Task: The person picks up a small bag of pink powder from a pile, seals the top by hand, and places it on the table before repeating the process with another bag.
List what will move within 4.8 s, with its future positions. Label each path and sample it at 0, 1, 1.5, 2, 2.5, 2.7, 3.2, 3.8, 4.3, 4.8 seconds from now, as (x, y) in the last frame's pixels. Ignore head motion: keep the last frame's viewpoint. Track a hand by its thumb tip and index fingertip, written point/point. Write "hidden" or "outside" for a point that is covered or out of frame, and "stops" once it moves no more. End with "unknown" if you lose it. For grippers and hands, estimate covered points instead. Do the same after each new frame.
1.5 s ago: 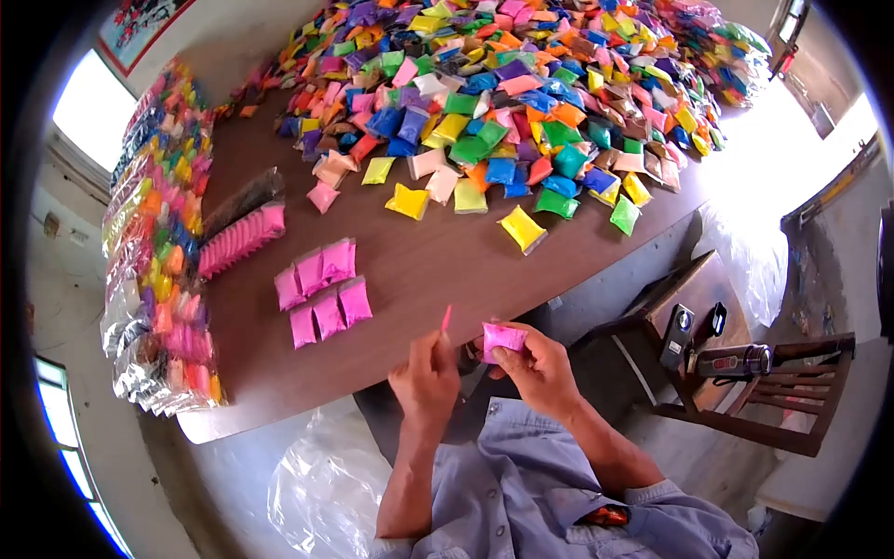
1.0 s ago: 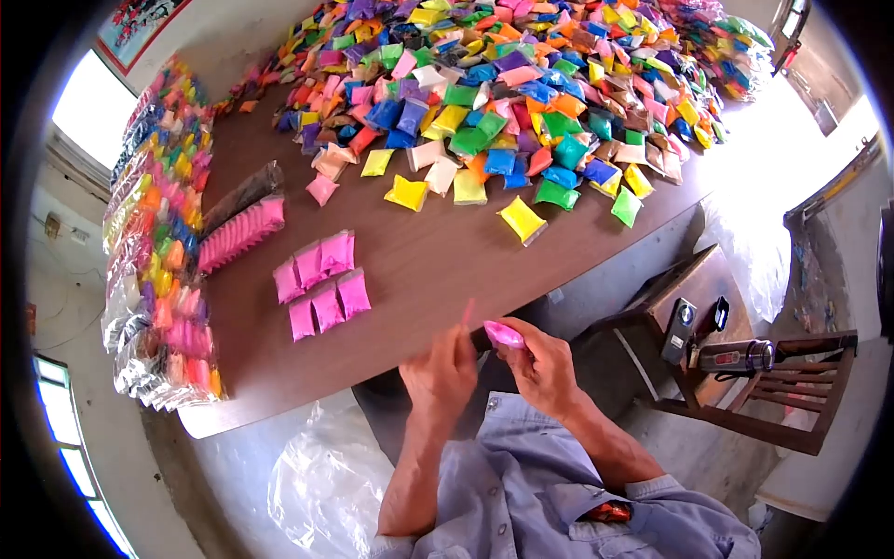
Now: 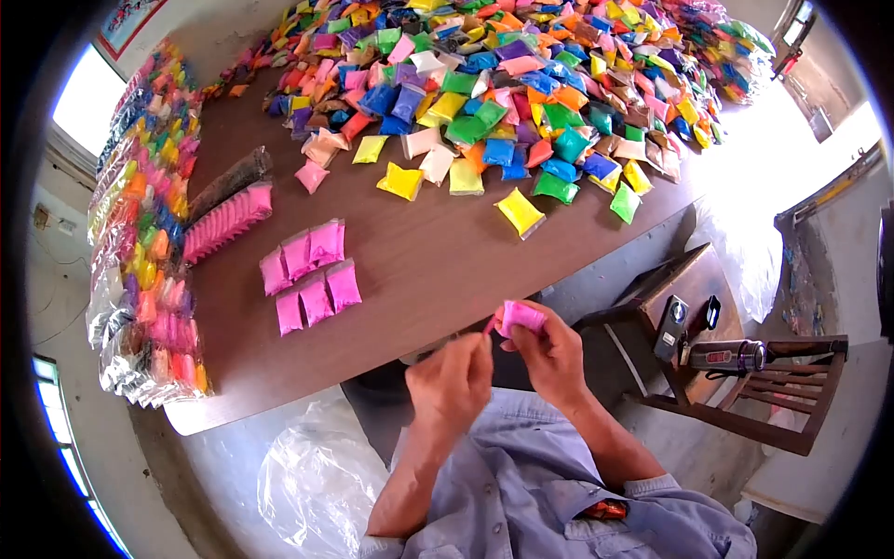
small pink powder bag: (521, 319) (532, 316) (525, 324) (507, 289) (460, 305) (458, 302) (456, 300) (462, 290) stops
thin pink stick tool: (490, 326) (506, 339) (471, 328) (439, 318) (433, 318) (436, 312) (426, 288) (457, 277) (442, 285) (428, 293)
left hand: (482, 338)/(477, 341) (500, 345)/(496, 348) (504, 350)/(497, 354) (431, 334)/(427, 334) (423, 334)/(421, 328) (430, 323)/(429, 317) (418, 296)/(417, 299) (445, 282)/(442, 287) (456, 305)/(454, 305) (424, 306)/(423, 309)
right hand: (514, 333)/(508, 311) (555, 311)/(530, 296) (544, 314)/(518, 305) (508, 298)/(506, 275) (480, 330)/(464, 305) (468, 337)/(460, 314) (465, 333)/(459, 312) (472, 324)/(465, 311) (480, 324)/(475, 312) (469, 325)/(474, 312)

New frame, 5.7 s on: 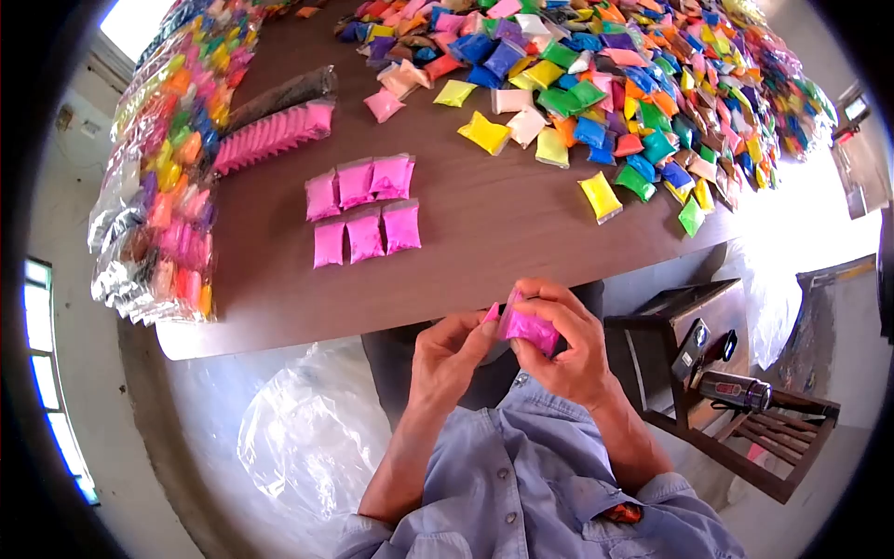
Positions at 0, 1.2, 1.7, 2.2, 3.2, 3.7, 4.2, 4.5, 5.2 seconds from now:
small pink powder bag: (529, 327) (515, 360) (527, 357) (542, 352) stops
thin pink stick tool: (490, 314) (476, 342) (481, 342) (483, 358) (488, 351) (488, 351) (503, 351) (512, 355) (503, 348)
left hand: (488, 320)/(495, 323) (475, 351)/(478, 366) (474, 353)/(484, 359) (484, 369)/(483, 350) (484, 363)/(483, 341) (485, 362)/(484, 340) (493, 366)/(491, 349) (495, 377)/(495, 364) (488, 372)/(485, 357)
right hand: (521, 337)/(523, 304) (494, 382)/(493, 338) (509, 378)/(504, 344) (526, 376)/(525, 336) (521, 372)/(517, 332) (522, 370)/(517, 332) (525, 368)/(522, 331) (520, 367)/(523, 330) (517, 370)/(525, 337)

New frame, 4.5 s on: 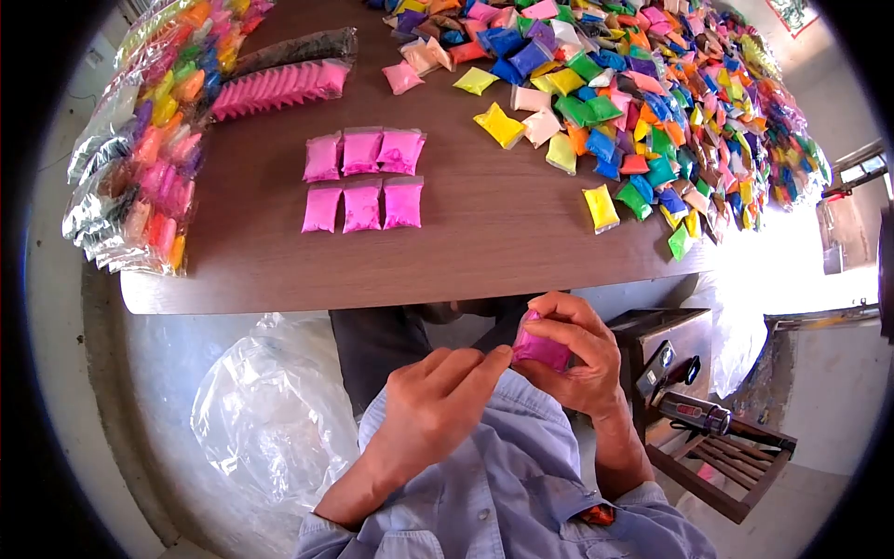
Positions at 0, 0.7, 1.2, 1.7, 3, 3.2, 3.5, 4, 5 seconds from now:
small pink powder bag: (541, 345) (537, 346) (536, 346) (536, 346) (545, 341) (548, 340) (550, 338) (548, 346) (531, 362)
right hand: (515, 362)/(528, 324) (511, 365)/(529, 331) (512, 359)/(527, 327) (512, 360)/(528, 326) (514, 356)/(536, 319) (518, 355)/(544, 313) (519, 354)/(554, 296) (521, 369)/(542, 312) (521, 355)/(517, 328)

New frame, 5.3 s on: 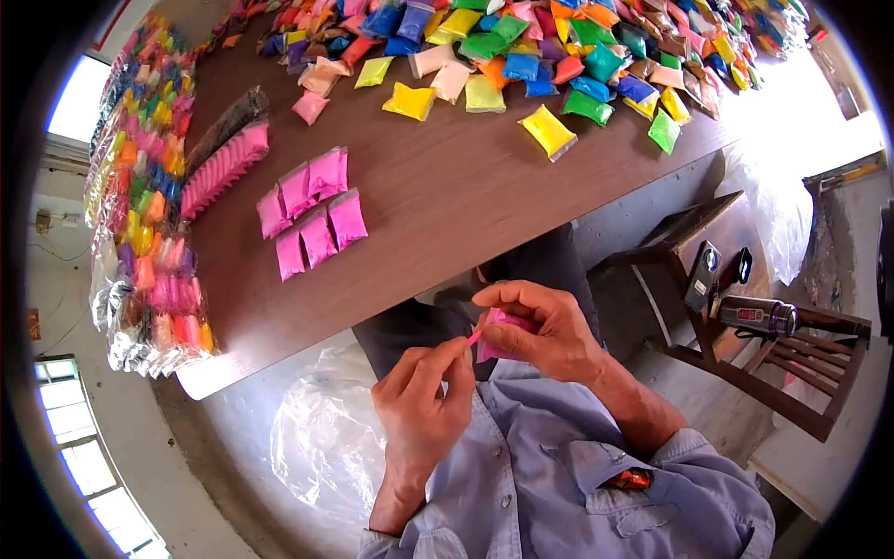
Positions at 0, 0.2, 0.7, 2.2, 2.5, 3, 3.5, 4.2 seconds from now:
small pink powder bag: (504, 335) (507, 333) (511, 327) (514, 318) stops
right hand: (488, 332)/(479, 301) (491, 331)/(482, 301) (497, 323)/(488, 295) (497, 318)/(492, 290) stops

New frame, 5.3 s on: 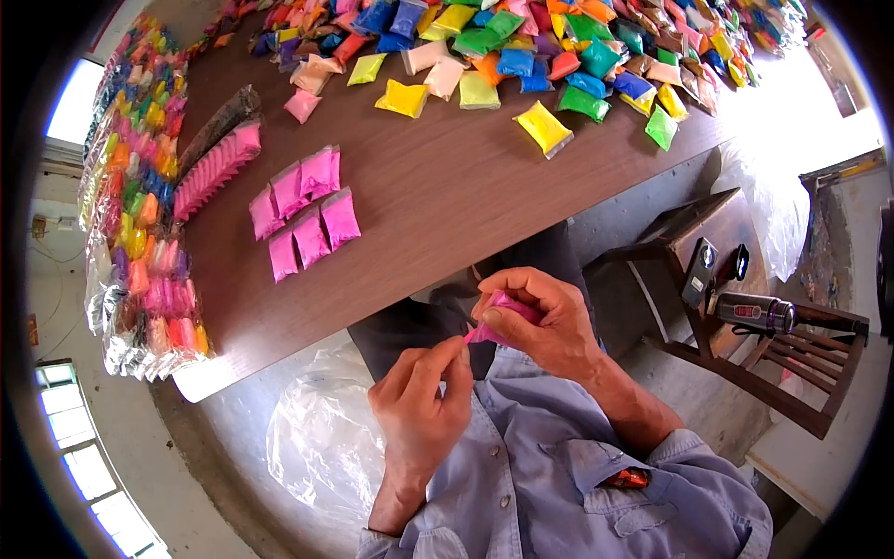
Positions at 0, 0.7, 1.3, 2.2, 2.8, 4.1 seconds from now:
small pink powder bag: (506, 317) (501, 339) (486, 341) (489, 351) (469, 356) (486, 336)
thin pink stick tool: (468, 338) (476, 330) (443, 332) (436, 334) (432, 335) (454, 335)
left hand: (461, 351)/(455, 340) (466, 342)/(460, 332) (456, 335)/(448, 330) (464, 340)/(458, 345) (444, 335)/(438, 342) (443, 348)/(442, 337)
right hand: (488, 317)/(483, 290) (500, 314)/(478, 304) (490, 315)/(485, 305) (475, 336)/(469, 333) (468, 334)/(461, 335) (488, 309)/(478, 306)

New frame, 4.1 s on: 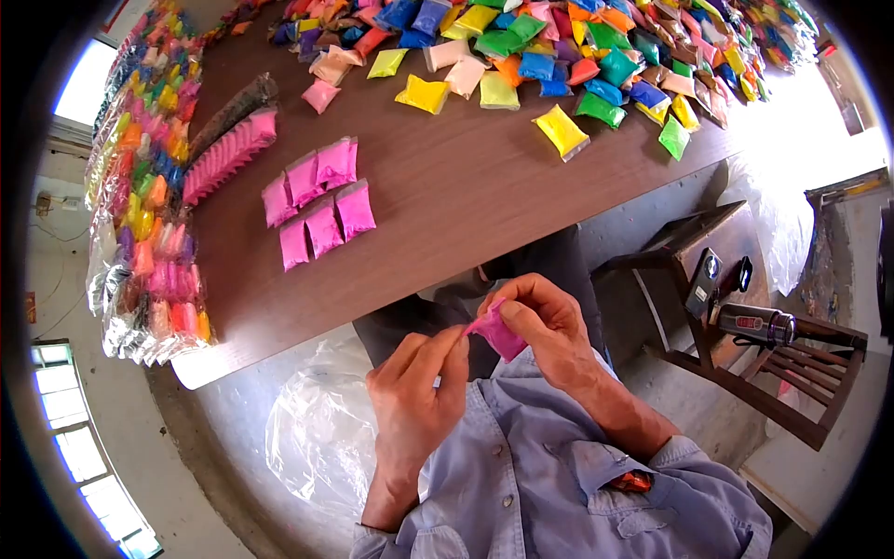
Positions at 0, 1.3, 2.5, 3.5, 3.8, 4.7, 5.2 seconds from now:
small pink powder bag: (500, 331) (494, 330) (513, 343) (602, 310) (621, 303) (582, 263) (547, 204)
thin pink stick tool: (469, 328) (473, 333) (487, 330) (576, 267) (598, 275) (540, 247) (510, 207)
left hand: (458, 341)/(458, 331) (467, 344)/(460, 336) (484, 338)/(478, 331) (562, 277)/(564, 271) (591, 281)/(586, 278) (533, 255)/(529, 250) (497, 219)/(498, 208)
right hand: (504, 305)/(494, 301) (496, 319)/(488, 309) (515, 325)/(502, 314) (606, 282)/(591, 280) (630, 280)/(617, 275) (587, 242)/(580, 234) (551, 192)/(554, 184)

